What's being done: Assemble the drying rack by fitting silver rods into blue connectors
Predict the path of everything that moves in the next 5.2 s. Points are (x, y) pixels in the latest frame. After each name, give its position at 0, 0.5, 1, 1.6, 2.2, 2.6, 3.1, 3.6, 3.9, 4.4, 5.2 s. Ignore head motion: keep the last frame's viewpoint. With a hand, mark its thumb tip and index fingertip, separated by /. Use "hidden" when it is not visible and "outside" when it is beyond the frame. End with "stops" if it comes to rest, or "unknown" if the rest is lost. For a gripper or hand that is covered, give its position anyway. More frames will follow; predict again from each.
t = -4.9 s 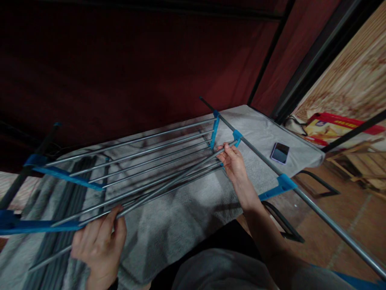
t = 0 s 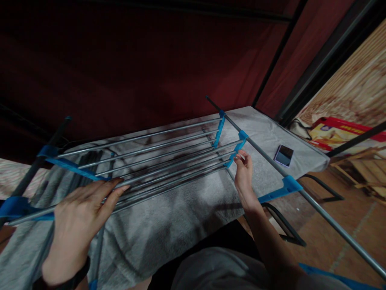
silver metal rod: (151, 173) (153, 173) (158, 170) (162, 169) stops
left hand: (124, 193)/(121, 184) (127, 192)/(120, 186) (126, 188)/(124, 185) (114, 187)/(118, 176) (59, 221)/(63, 209) (39, 218)/(29, 206) (28, 216)/(34, 210) (34, 216)/(39, 210) (45, 210)/(33, 207) (44, 209)/(32, 207) (31, 215)/(34, 210)
right hand: (237, 158)/(241, 152) (220, 155)/(221, 154) (198, 160)/(198, 156) (197, 158)/(197, 156) (197, 158)/(197, 156) (196, 158)/(197, 156) (195, 159)/(197, 159) (195, 157)/(196, 157) (197, 145)/(199, 157) (197, 142)/(199, 162) (199, 143)/(199, 161)

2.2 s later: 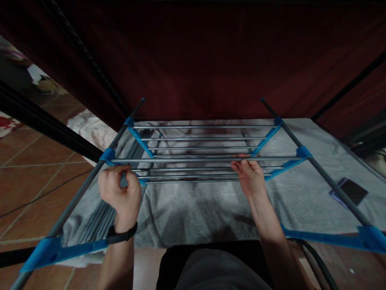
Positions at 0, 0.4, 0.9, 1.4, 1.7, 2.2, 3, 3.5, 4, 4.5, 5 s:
silver metal rod: (205, 160) (206, 159) (205, 159) (205, 160) (205, 160) (204, 161) (203, 160) (203, 159) (202, 159) (203, 160) (197, 160)
left hand: (129, 174)/(132, 166) (118, 167)/(114, 156) (114, 163)/(117, 160) (116, 164)/(119, 161) (122, 163)/(116, 157) (122, 161)/(116, 158) (115, 163)/(116, 160) (114, 162)/(115, 160) (112, 162)/(115, 159) (112, 163)/(114, 159) (115, 162)/(112, 161)
right hand: (242, 160)/(242, 158) (242, 160)/(242, 158) (241, 160)/(241, 161) (242, 158)/(242, 159) (247, 147)/(246, 159) (247, 144)/(244, 164) (248, 145)/(243, 164) (247, 143)/(242, 163) (248, 144)/(240, 165) (245, 145)/(240, 163) (250, 147)/(246, 161)

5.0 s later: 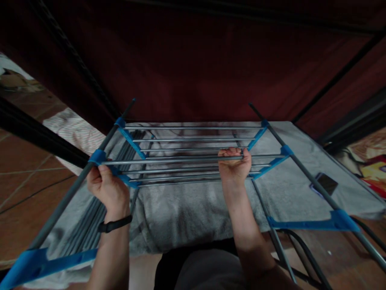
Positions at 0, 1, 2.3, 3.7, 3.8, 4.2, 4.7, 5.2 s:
silver metal rod: (194, 160) (197, 157) (199, 158) (200, 159) (200, 159) (202, 154) (202, 154) (203, 136)
drying rack frame with blue connectors: (195, 169) (196, 168) (197, 168) (197, 169) (198, 169) (199, 169) (199, 164) (201, 151)
left hand: (107, 164)/(103, 164) (108, 164)/(99, 166) (107, 164)/(104, 164) (107, 165)/(106, 163) (109, 167)/(114, 166) (121, 173)/(126, 173) (122, 164)/(126, 169) (133, 148)/(135, 153)
right hand: (243, 146)/(240, 159) (244, 142)/(240, 159) (241, 149)/(240, 151) (242, 156)/(242, 156) (242, 160)/(242, 159) (275, 178)/(279, 177) (264, 162)/(265, 162) (259, 151)/(260, 153)

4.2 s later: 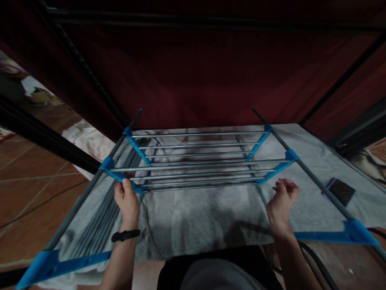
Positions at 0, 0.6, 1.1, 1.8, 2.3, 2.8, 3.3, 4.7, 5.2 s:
silver metal rod: (200, 165) (200, 165) (202, 141) (204, 144) (202, 140) (204, 142) (211, 145) stops
drying rack frame with blue connectors: (201, 175) (201, 169) (203, 155) (202, 154) (202, 153) (203, 155) (207, 157) stops
left hand: (126, 180)/(131, 179) (127, 171)/(131, 175) (138, 155)/(140, 159) (135, 154)/(130, 151) (127, 143)/(131, 144) (127, 144)/(130, 144) (141, 170)/(137, 168) unknown
right hand: (279, 184)/(284, 182) (268, 167)/(269, 167) (262, 155)/(264, 158) (253, 159)/(254, 156) (245, 140)/(242, 140) (244, 139)/(243, 143) (232, 164)/(231, 161) (218, 184)/(214, 179) (219, 184)/(213, 179)

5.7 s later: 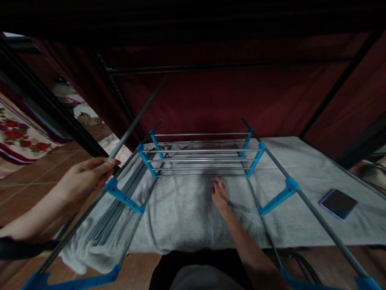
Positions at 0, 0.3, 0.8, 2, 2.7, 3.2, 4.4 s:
silver metal rod: (128, 133) (177, 123) (193, 185) (194, 212) (193, 212) (193, 214) (198, 215)
left hand: (118, 152)/(117, 162) (171, 155)/(170, 161) (178, 207)/(176, 206) (176, 213)/(179, 212) (177, 213)/(180, 211) (178, 213)/(181, 212) (182, 217)/(183, 216)
right hand: (215, 189)/(211, 184) (214, 187)/(211, 184) (220, 184)/(219, 183) (237, 200)/(239, 208) (235, 206)/(235, 208) (234, 208)/(236, 209) unknown

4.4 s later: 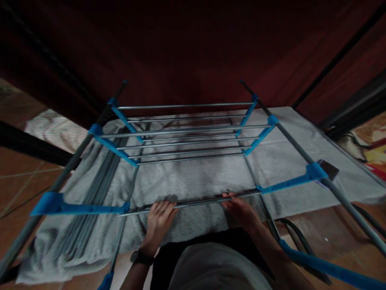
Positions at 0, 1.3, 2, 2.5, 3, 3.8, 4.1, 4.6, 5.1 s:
left hand: (175, 209)/(176, 207) (120, 223)/(113, 223) (120, 219)/(116, 217) (128, 216)/(117, 218) (125, 210)/(121, 209) (129, 216)/(119, 216) (129, 213)/(126, 210) (129, 213)/(126, 212) unknown

